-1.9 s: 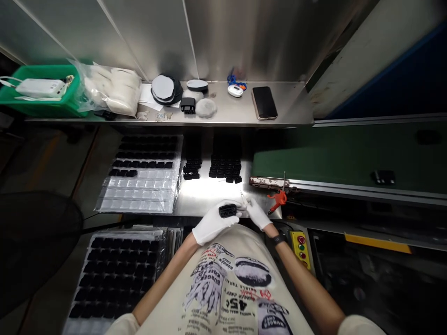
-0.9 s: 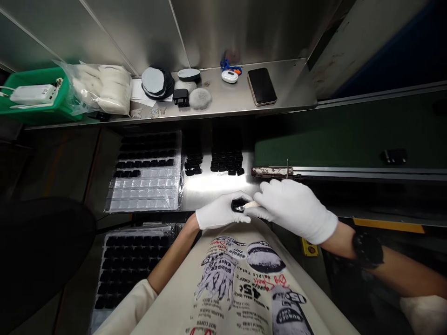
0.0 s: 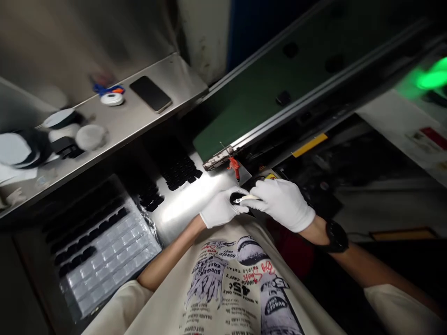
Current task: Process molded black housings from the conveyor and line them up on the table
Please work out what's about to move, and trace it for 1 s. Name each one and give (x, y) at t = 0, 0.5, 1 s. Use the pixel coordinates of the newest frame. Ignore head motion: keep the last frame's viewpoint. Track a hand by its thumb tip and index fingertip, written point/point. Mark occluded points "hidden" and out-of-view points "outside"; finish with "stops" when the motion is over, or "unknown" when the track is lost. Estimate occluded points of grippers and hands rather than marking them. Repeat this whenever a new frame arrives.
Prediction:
black molded housing: (236, 198) (270, 207) (266, 202)
white-handled trimming knife: (247, 197) (282, 211) (275, 206)
left hand: (250, 209)/(249, 197) (281, 225)/(281, 213) (279, 216)/(274, 206)
right hand: (241, 198)/(261, 199) (278, 211)/(292, 219) (273, 206)/(281, 212)

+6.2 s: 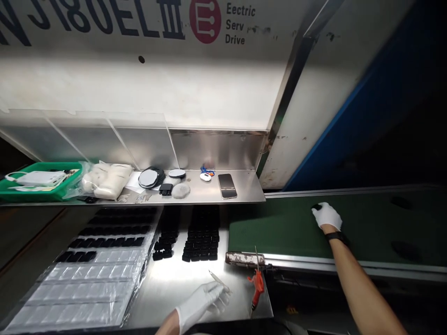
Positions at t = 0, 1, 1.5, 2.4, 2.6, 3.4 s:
white-handled trimming knife: (218, 280) (207, 277) (200, 275) (182, 318) (183, 319) (197, 315)
black molded housing: (317, 207) (176, 301) (163, 296) (172, 322) (173, 322) (188, 311)
left hand: (221, 283)/(227, 294) (174, 278)/(183, 279) (178, 307)/(181, 284) outside/(195, 316) outside/(196, 315) outside/(206, 316)

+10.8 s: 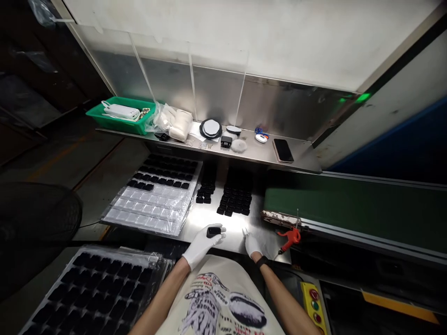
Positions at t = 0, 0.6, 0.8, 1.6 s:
white-handled trimming knife: (244, 233) (238, 245) stops
black molded housing: (214, 232) (226, 243) stops
left hand: (223, 233)/(222, 225) (236, 258)/(239, 242) (236, 262)/(241, 246) (235, 265)/(240, 249)
right hand: (241, 226)/(242, 235) (233, 246)/(250, 249) (233, 247)/(248, 247) (231, 245)/(246, 247)

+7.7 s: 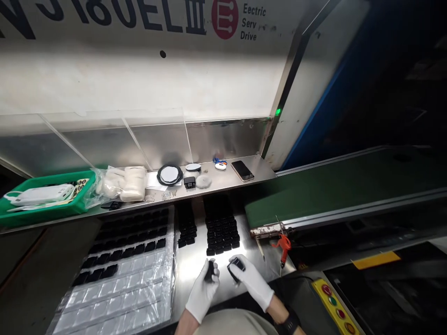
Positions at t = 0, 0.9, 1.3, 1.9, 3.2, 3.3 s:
black molded housing: hidden (217, 329) (221, 334) (214, 331) (239, 308) (238, 307)
black molded housing: (236, 269) (260, 313) (259, 322) (249, 329) (269, 303) (267, 304)
right hand: (228, 266)/(230, 265) (251, 279)/(236, 291) (257, 277)/(234, 296) (235, 305)/(230, 309) (263, 264)/(259, 298) (262, 263)/(258, 297)

